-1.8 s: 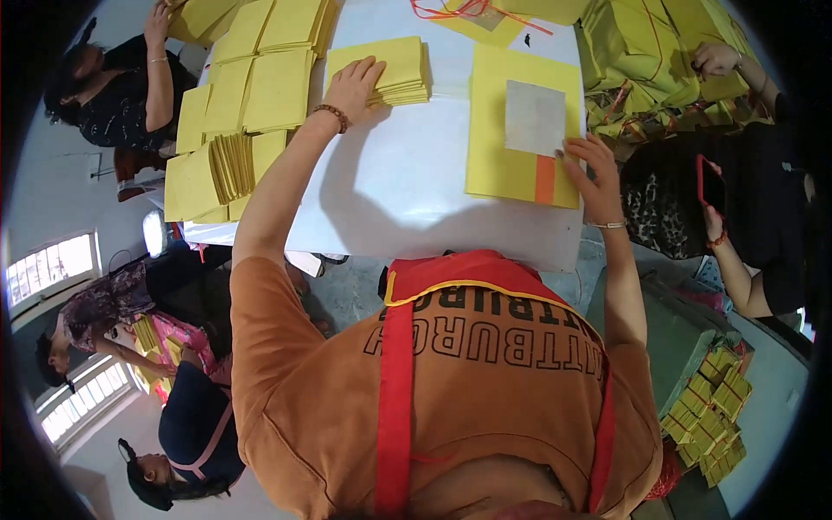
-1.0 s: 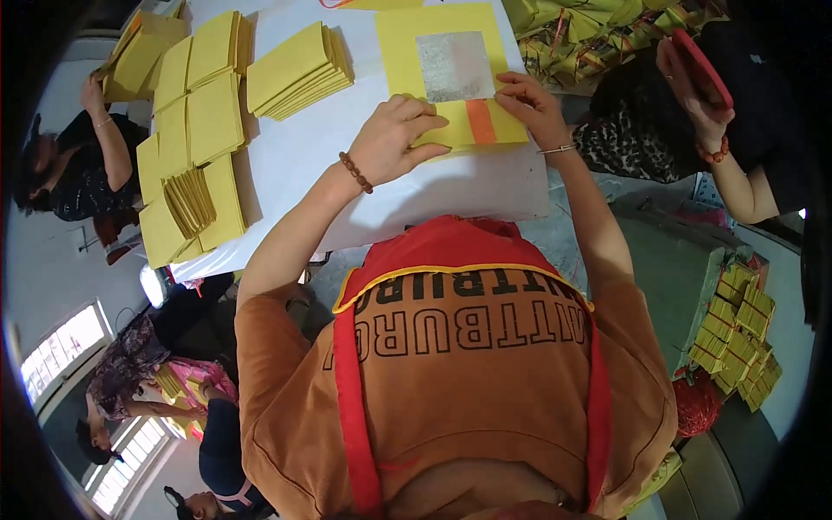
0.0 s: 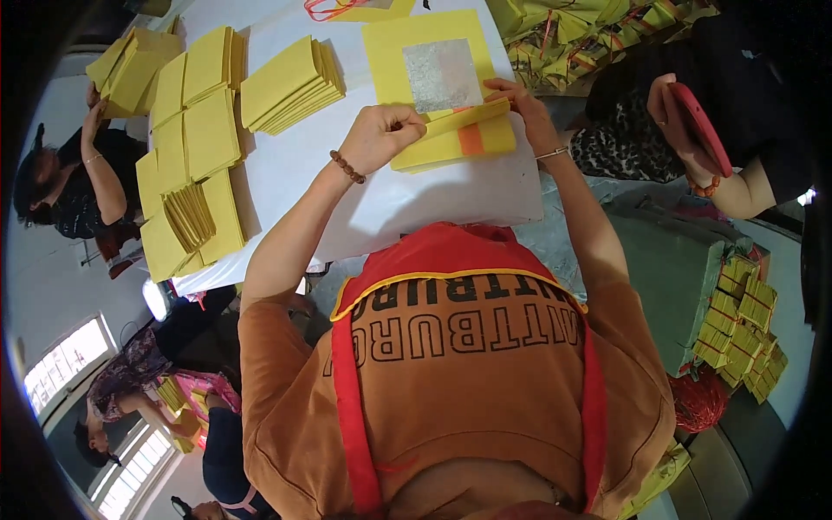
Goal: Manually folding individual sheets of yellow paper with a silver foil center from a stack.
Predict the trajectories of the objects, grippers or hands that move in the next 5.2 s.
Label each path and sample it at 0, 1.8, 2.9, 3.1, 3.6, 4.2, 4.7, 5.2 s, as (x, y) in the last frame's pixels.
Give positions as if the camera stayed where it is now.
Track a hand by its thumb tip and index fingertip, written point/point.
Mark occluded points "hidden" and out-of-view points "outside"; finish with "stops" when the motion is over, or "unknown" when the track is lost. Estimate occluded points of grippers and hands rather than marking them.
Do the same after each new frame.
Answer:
yellow foil paper with orange stripe: (439, 81) (437, 96) (433, 90) (432, 89) (440, 88) (276, 61) (284, 79) (288, 83)
left hand: (417, 128)/(417, 133) (395, 106)/(386, 107) (464, 162)/(454, 107) (442, 146)/(439, 98) (431, 137)/(436, 104) (263, 89)/(266, 63) (281, 106)/(289, 78) (302, 115)/(300, 84)
right hand: (517, 88)/(490, 100) (488, 104)/(487, 83) (456, 137)/(452, 92) unknown

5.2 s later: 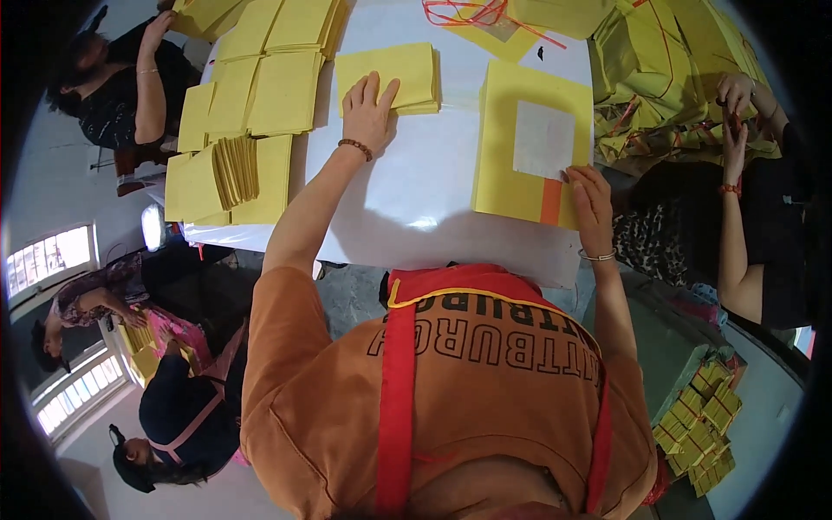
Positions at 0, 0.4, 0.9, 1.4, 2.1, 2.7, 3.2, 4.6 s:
left hand: (385, 111)/(396, 82) (372, 97)/(395, 75) (370, 111)/(390, 71) (447, 143)/(470, 115) (504, 189)/(503, 183) (501, 182)/(498, 185) (503, 178)/(499, 179) (488, 159)/(481, 169)
right hand: (577, 187)/(570, 174) (571, 188)/(565, 175) (574, 187)/(571, 170) (574, 182)/(564, 170) (592, 175)/(566, 174) (593, 174)/(570, 164) (586, 179)/(572, 164) (573, 190)/(583, 159)

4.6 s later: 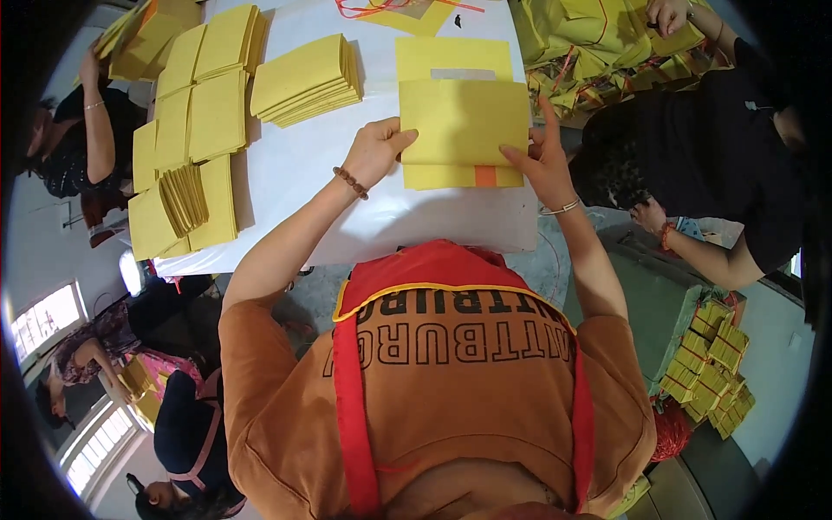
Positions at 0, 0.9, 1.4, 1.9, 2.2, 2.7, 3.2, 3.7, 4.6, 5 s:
yellow foil paper with orange stripe: (464, 122) (466, 124) (467, 127) (466, 121) (467, 121) (367, 45) (154, 146) (266, 57) (301, 70) (298, 70)
sheaf of yellow foil papers: hidden (266, 91) (266, 91) (266, 91) (266, 91) (266, 91) (274, 86) (446, 4) (469, 105) (462, 107)
left hand: (413, 133)/(409, 145) (475, 158)/(485, 116) (473, 170)/(480, 124) (458, 163)/(474, 132) (470, 148)/(474, 127) (337, 88)/(349, 48) (161, 170)/(162, 153) (270, 71)/(279, 45) (318, 101)/(314, 70) (314, 97)/(311, 70)
right hand: (508, 144)/(514, 112) (506, 140)/(511, 119) (472, 198)/(478, 151) (471, 191)/(478, 142) (482, 180)/(491, 134) (508, 109)/(516, 74) (292, 104)/(296, 86) (510, 84)/(524, 47) (516, 154)/(533, 119) (521, 138)/(548, 119)

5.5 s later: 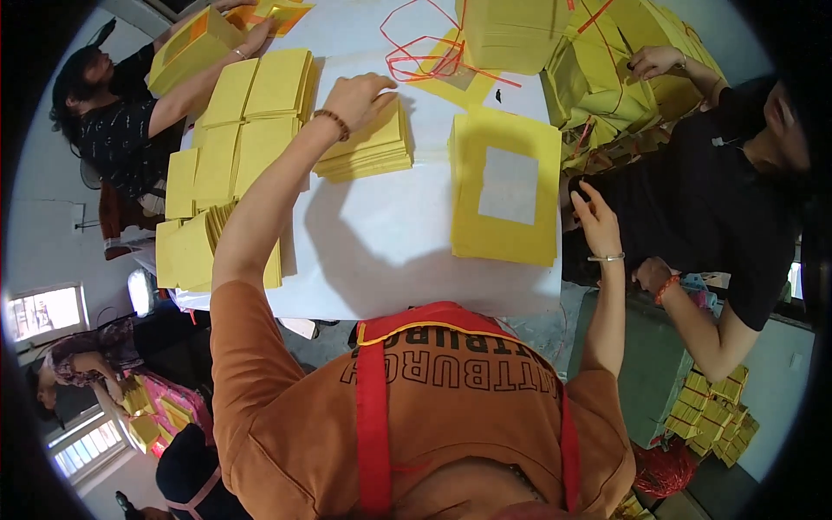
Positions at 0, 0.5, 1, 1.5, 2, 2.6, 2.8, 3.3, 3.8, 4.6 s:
single yellow sheet with worn foil: (455, 74) (455, 74) (461, 66) (466, 64) (463, 58) (519, 60) (519, 123) (517, 220) (518, 192) (518, 194)
tall yellow paper bundle with red strap: (511, 31) (511, 31) (511, 31) (511, 31) (517, 5) (518, 60) stops
left hand: (393, 94)/(390, 90) (450, 103)/(480, 98) (458, 97)/(476, 93) (460, 95)/(463, 93) (457, 92)/(457, 87) (482, 64)/(502, 56) (515, 158)/(516, 154) (475, 217)/(469, 182) (478, 166)/(462, 133) (474, 144)/(450, 126)
right hand: (575, 197)/(581, 185) (552, 236)/(550, 228) (563, 212)/(560, 207) (508, 44)/(487, 12) (506, 47)/(472, 16) (574, 45)/(579, 38) (587, 124)/(575, 108) (542, 201)/(569, 153) (546, 178)/(566, 149) (554, 180)/(553, 168)

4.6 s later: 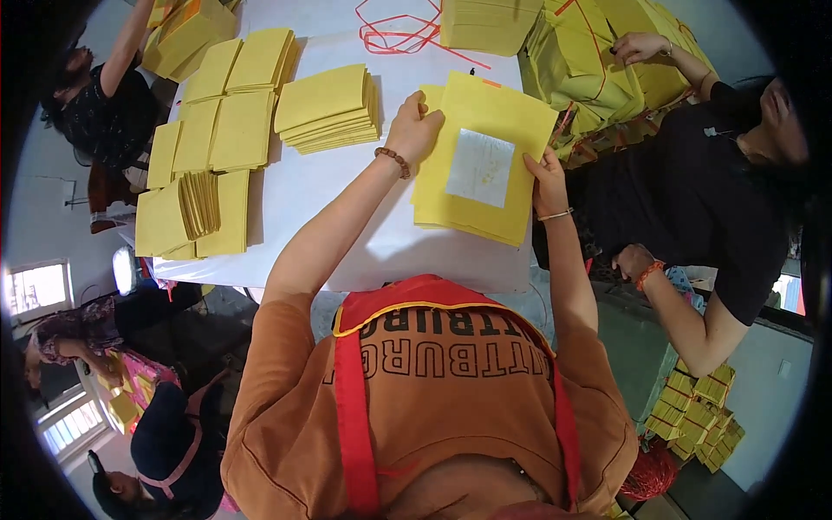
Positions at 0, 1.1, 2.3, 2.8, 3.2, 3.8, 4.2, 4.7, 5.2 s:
sheaf of yellow foil papers: (474, 162) (414, 90) (410, 169) (354, 240) (375, 260) (375, 241) (375, 236) (354, 227) (319, 188)
single yellow sheet with worn foil: (484, 164) (509, 169) (509, 155) hidden hidden hidden hidden hidden hidden
left hand: (441, 115)/(420, 99) (395, 67)/(415, 68) (354, 208)/(363, 176) (286, 264)/(276, 217) (320, 285)/(292, 218) (324, 263)/(327, 248) (329, 258)/(330, 250) (312, 258)/(313, 241) (274, 245)/(270, 234)
right hand: (525, 155)/(525, 143) (559, 170)/(558, 151) (522, 194)/(511, 151) (395, 264)/(389, 250) (405, 271)/(403, 241) (407, 269)/(405, 239) (414, 259)/(406, 245) (399, 230)/(390, 217) (363, 232)/(348, 232)

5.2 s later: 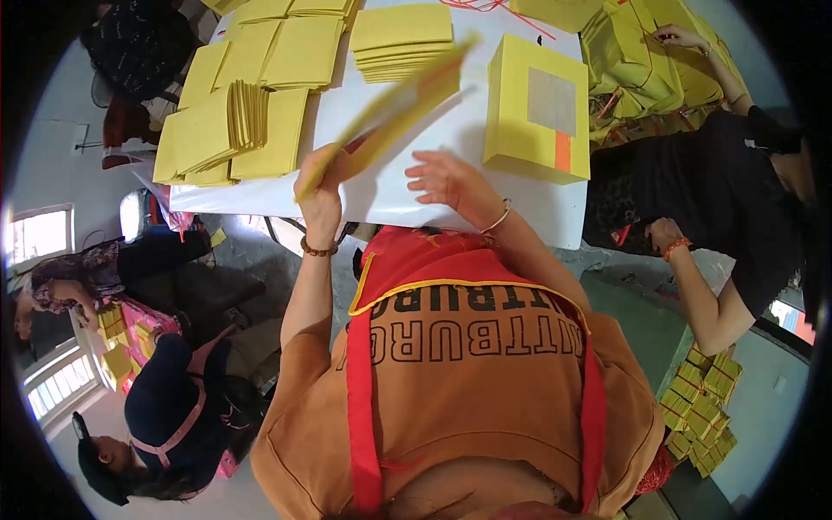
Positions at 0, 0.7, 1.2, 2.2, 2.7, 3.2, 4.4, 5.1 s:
sheaf of yellow foil papers: (387, 114) (428, 191) (403, 161) (395, 171) (388, 169) (390, 164) stops
left hand: (338, 158)/(334, 147) (383, 147)/(390, 138) (361, 180)/(363, 165) (403, 185)/(405, 185) (399, 171)/(406, 173) (396, 159)/(403, 163) (395, 157)/(402, 159) (387, 158)/(395, 158)
right hand: (441, 155)/(417, 159) (416, 153)/(396, 149) (491, 151)/(458, 153) (450, 145)/(429, 147) (437, 146)/(415, 143) (433, 138)/(404, 137) (424, 147)/(405, 148) (425, 165)/(434, 138)

